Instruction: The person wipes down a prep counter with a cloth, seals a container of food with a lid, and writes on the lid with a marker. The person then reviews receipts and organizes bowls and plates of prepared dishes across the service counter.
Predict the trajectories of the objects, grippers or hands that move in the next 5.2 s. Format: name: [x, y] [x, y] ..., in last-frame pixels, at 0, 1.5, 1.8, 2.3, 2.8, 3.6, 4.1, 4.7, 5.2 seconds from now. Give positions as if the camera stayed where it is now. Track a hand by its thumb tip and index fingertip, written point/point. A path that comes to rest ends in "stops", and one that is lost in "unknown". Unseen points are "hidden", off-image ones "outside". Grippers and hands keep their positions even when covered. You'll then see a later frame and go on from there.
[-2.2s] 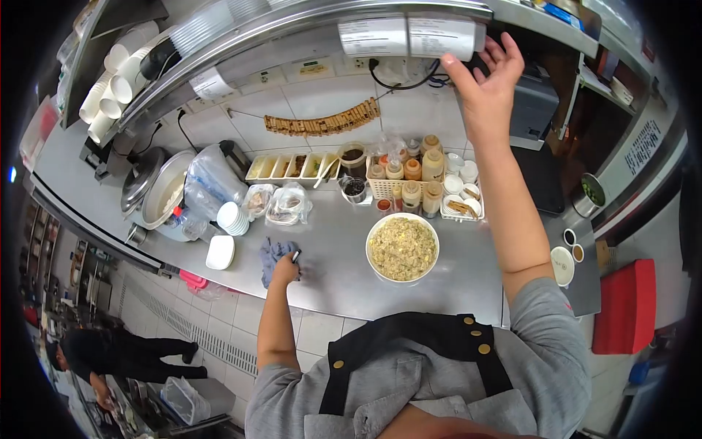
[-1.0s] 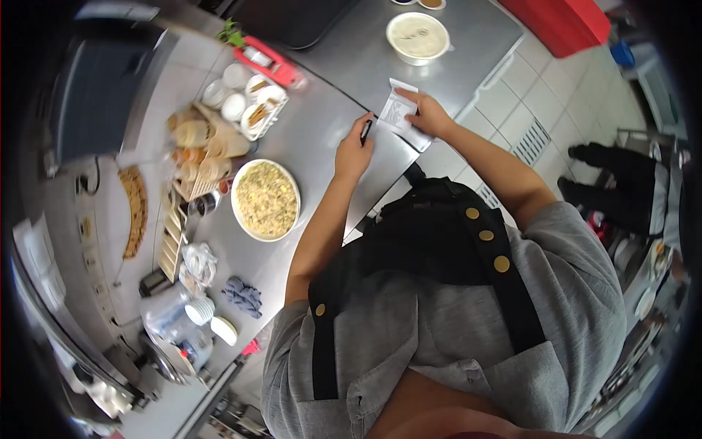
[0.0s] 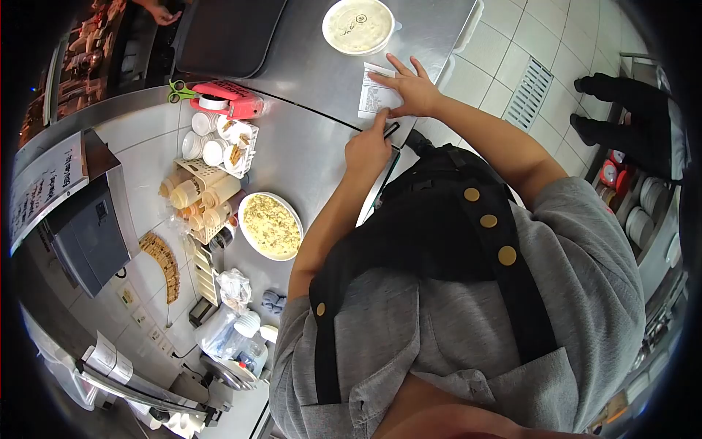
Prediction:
white paper receipt: [380, 92] [282, 213] [280, 194] [314, 154] [370, 104] stops
black marker: [389, 130] [292, 223] [287, 203] [307, 146] [366, 108] [285, 155] [263, 146] stops
left hand: [384, 142]/[385, 111] [287, 217]/[290, 223] [284, 201]/[286, 209] [310, 156]/[305, 155] [369, 119]/[354, 120] [282, 173]/[274, 163] [227, 126]/[223, 123] [254, 155]/[239, 144] [294, 249]/[298, 248]

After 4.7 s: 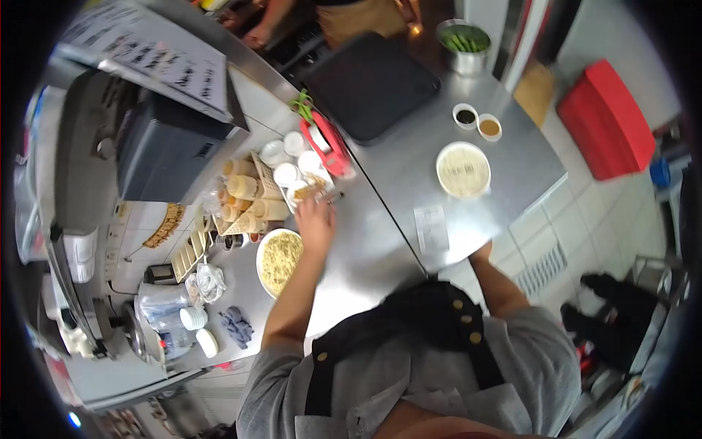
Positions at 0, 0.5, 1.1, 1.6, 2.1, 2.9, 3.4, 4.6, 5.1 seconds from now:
white plate of fried rice: [281, 261] [287, 265] [258, 281] [239, 275] stops
small clear plastic cup: hidden hidden hidden hidden [326, 277] [285, 257] hidden hidden hidden
small clear plastic cup: hidden hidden hidden hidden [346, 289] [301, 257] hidden hidden hidden
left hand: [330, 212]/[326, 194] [295, 297]/[297, 298] [269, 302]/[270, 301] [242, 317]/[245, 320] [231, 324]/[230, 326] [227, 324]/[231, 322] [297, 303]/[298, 297] unknown
right hand: [466, 233]/[470, 225] [476, 230]/[485, 222] [485, 228]/[495, 219] [522, 258]/[531, 245] [333, 282]/[321, 268] [360, 309]/[344, 300] [545, 356]/[552, 344] [630, 285]/[629, 288] [667, 252]/[665, 256]

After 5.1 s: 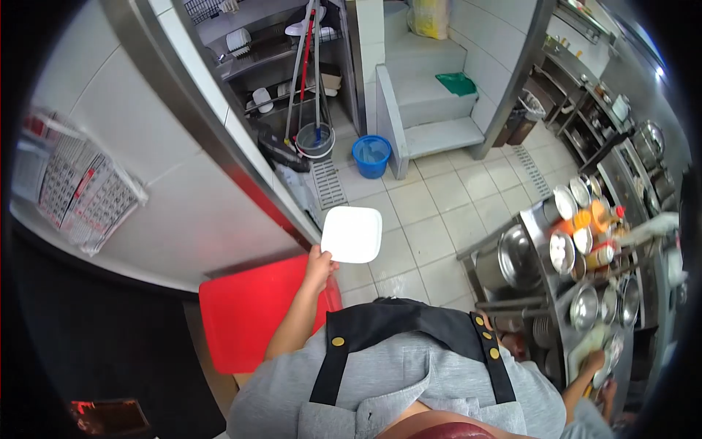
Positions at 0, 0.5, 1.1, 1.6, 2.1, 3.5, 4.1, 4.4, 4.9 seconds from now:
white square dish: [351, 235] [319, 74] [270, 40] [296, 21] hidden hidden hidden hidden hidden
left hand: [330, 252]/[330, 249] [316, 98]/[316, 100] [266, 59]/[261, 62] [309, 45]/[305, 46] [413, 118]/[414, 116] outside outside unknown
right hand: [467, 317]/[472, 314] [448, 245]/[452, 245] [416, 152]/[420, 157] [402, 159]/[409, 167] [378, 241]/[373, 250] [323, 423]/[320, 421] outside unknown

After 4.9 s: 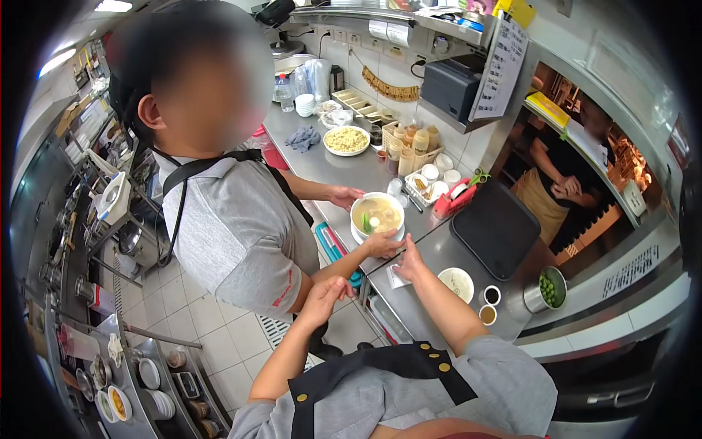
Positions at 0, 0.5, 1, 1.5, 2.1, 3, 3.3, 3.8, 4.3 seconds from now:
white bowl of soup on a saucer: [377, 216] [377, 216] [377, 216] [376, 216] [367, 203] [352, 171] [352, 167] stops
left hand: [343, 280]/[351, 296] [330, 259]/[336, 260] [331, 249]/[328, 247] [366, 181]/[361, 189] [369, 178]/[372, 190] [327, 132]/[326, 133] [339, 105]/[339, 105] [366, 109]/[367, 109] [359, 108]/[360, 109]
right hand: [410, 232]/[405, 242] [414, 220]/[406, 238] [405, 213]/[396, 227] [405, 215]/[387, 222] [393, 203]/[377, 194] [376, 169]/[366, 170] [376, 168]/[370, 175] [378, 180]/[381, 194] [374, 189]/[378, 199]

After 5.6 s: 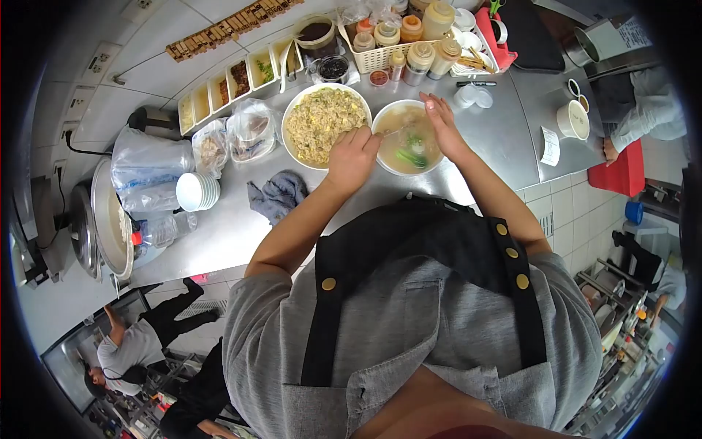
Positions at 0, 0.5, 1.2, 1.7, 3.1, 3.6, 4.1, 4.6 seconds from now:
metal tongs: hidden hidden hidden hidden hidden [271, 227] [232, 190] hidden
left hand: [380, 142]/[381, 139] [246, 84]/[246, 88] [181, 111]/[178, 113] [196, 108]/[194, 107] [293, 82]/[285, 77] [295, 249]/[275, 244] [250, 217]/[229, 211] [183, 123]/[182, 122]
right hand: [428, 103]/[422, 94] [453, 96]/[442, 91] [497, 108]/[486, 102] [500, 104]/[492, 105] [531, 142]/[530, 135] [511, 132]/[514, 122] [515, 144]/[517, 134] [533, 153]/[537, 147]

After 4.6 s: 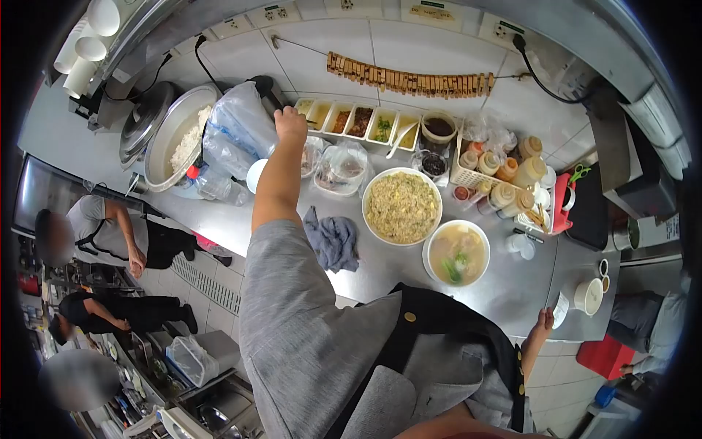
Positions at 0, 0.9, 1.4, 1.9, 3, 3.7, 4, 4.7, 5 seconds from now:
metal tongs: hidden hidden [308, 120] [329, 133] [417, 228] [310, 124] hidden hidden hidden
left hand: [299, 122]/[298, 120] [301, 124]/[300, 123] [293, 123]/[293, 122] [313, 148]/[313, 137] [394, 236]/[398, 227] [311, 128]/[300, 126] [375, 157]/[370, 162] [435, 230]/[451, 234] [446, 229]/[461, 238]
right hand: [543, 310]/[548, 307] [537, 297]/[542, 294] [535, 300]/[540, 298] [534, 303]/[540, 298] [535, 312]/[539, 308] [529, 306]/[535, 303] [516, 289]/[513, 286] [489, 243]/[466, 243] [499, 258]/[477, 255]

